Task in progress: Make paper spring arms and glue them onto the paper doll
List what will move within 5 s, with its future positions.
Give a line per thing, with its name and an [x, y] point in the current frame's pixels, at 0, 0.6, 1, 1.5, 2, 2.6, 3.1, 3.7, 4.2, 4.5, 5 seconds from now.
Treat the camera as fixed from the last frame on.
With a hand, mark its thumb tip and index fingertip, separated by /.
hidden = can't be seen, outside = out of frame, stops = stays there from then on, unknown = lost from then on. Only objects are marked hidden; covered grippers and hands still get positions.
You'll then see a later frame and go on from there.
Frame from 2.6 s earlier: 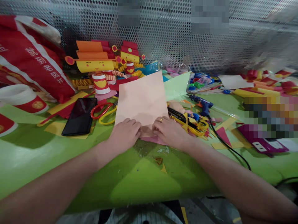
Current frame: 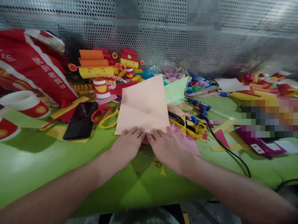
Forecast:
peach paper sheet: [143, 107] [146, 108] [147, 106] [151, 105] [148, 106] [129, 101] [151, 107] [155, 107] stops
left hand: [137, 140]/[144, 134] [148, 150]/[147, 132] [142, 136]/[144, 132] [137, 120]/[144, 126] [136, 120]/[140, 124] [143, 121]/[146, 122] [136, 119]/[134, 120] [136, 117]/[137, 123] [137, 119]/[134, 123] [137, 119]/[134, 124] [140, 125]/[139, 122]
right hand: [154, 141]/[149, 136] [166, 142]/[161, 141] [165, 135]/[162, 138] [158, 127]/[155, 127] [156, 138]/[153, 137] [153, 123]/[151, 123] [160, 116]/[157, 116] [157, 117]/[153, 116] [161, 114]/[158, 114] stops

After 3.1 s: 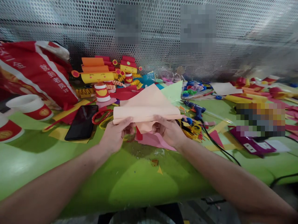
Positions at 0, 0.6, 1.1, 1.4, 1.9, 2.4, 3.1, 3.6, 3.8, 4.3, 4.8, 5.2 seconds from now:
peach paper sheet: [148, 109] [152, 108] [153, 107] [154, 107] [154, 108] [153, 108] [153, 109] [150, 109] [150, 109] [152, 110] [155, 111] [152, 110]
left hand: [134, 120]/[132, 121] [134, 118]/[135, 124] [135, 120]/[132, 124] [135, 120]/[132, 125] [138, 125]/[137, 123] [141, 130]/[142, 129] [146, 130]/[148, 130] [140, 125]/[140, 125] [142, 125]/[141, 124] [145, 128]/[146, 128] [143, 129]/[144, 130] [140, 126]/[141, 125]
right hand: [156, 117]/[154, 118] [153, 118]/[151, 118] [157, 115]/[155, 116] [158, 115]/[156, 115] [158, 117]/[156, 115] [157, 117]/[155, 117] [151, 124]/[152, 125] [178, 98]/[180, 106] [182, 96]/[182, 105] [148, 128]/[149, 133] [164, 113]/[157, 116] [181, 100]/[175, 104]

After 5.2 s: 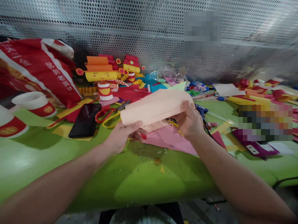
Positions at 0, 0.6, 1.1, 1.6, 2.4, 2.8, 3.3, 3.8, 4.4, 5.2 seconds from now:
peach paper sheet: [156, 109] [157, 107] [158, 107] [157, 106] [159, 105] [164, 106] [165, 107] [166, 106] [160, 107] [133, 112]
red and yellow scissors: [111, 116] [111, 116] [111, 116] [111, 116] [111, 116] [116, 111] [115, 113] [115, 114] [98, 124] [98, 124]
yellow and black utility knife: [174, 121] [174, 121] [174, 121] [174, 121] [174, 121] [174, 121] [174, 121] [174, 121] [174, 121] [184, 127]
left hand: [144, 124]/[145, 123] [141, 119]/[140, 124] [138, 117]/[141, 120] [139, 119]/[141, 122] [142, 125]/[142, 131] [118, 119]/[119, 114] [110, 119]/[114, 111] [115, 118]/[112, 110] [139, 132]/[146, 127] [137, 137]/[139, 131]
right hand: [186, 100]/[179, 104] [188, 100]/[181, 102] [185, 101]/[179, 101] [183, 101]/[176, 103] [158, 120]/[157, 121] [168, 111]/[166, 114] [164, 113]/[164, 117] [167, 110]/[166, 112] [149, 124]/[148, 125] [174, 124]/[168, 117]

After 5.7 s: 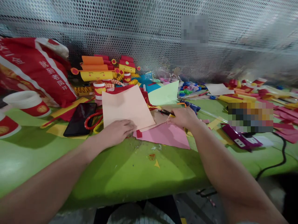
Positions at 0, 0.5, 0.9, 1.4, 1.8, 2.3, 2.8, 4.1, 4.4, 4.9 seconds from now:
yellow and black utility knife: [170, 116] [184, 98] [183, 100] [184, 100] [155, 109] [162, 122] [162, 127] stops
left hand: [131, 131]/[136, 128] [132, 130]/[132, 133] [134, 130]/[131, 132] [138, 127]/[138, 126] [145, 126]/[146, 119] stops
right hand: [169, 119]/[171, 117] [181, 101]/[175, 97] [191, 90]/[178, 88] [191, 91]/[178, 90] [155, 113]/[151, 107] [168, 123]/[159, 121] [167, 127]/[159, 125] [165, 128]/[156, 125] stops

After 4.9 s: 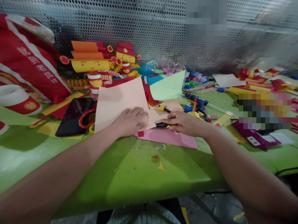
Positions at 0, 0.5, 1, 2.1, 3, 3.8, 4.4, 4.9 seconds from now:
left hand: [145, 124]/[146, 115] [145, 124]/[146, 114] [143, 120]/[143, 114] [143, 120]/[143, 115] [143, 120]/[143, 115] [148, 123]/[150, 120] [151, 124]/[146, 125] [150, 121]/[145, 124]
right hand: [169, 126]/[158, 124] [169, 126]/[160, 123] [168, 123]/[159, 119] [166, 127]/[156, 122] [164, 127]/[156, 122] [165, 126]/[158, 121] [164, 127]/[156, 120] [163, 129]/[155, 122]

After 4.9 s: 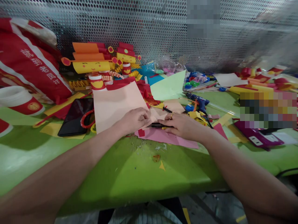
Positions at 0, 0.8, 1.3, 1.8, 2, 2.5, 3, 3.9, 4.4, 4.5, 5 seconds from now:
left hand: [151, 121]/[146, 124] [139, 127]/[147, 127] [144, 122]/[148, 121] [139, 126]/[147, 124] [139, 126]/[147, 124] [139, 126]/[146, 124] [140, 125]/[146, 123] [141, 125]/[147, 123] [143, 124]/[149, 122] [146, 122]/[150, 120] [135, 127]/[141, 125]
right hand: [164, 129]/[156, 122] [163, 126]/[154, 122] [164, 122]/[156, 118] [165, 122]/[156, 118] [163, 123]/[155, 119] [164, 125]/[156, 121] [162, 126]/[154, 124] [158, 129]/[151, 127] [158, 128]/[152, 126] [160, 126]/[154, 124] [161, 125]/[154, 122]

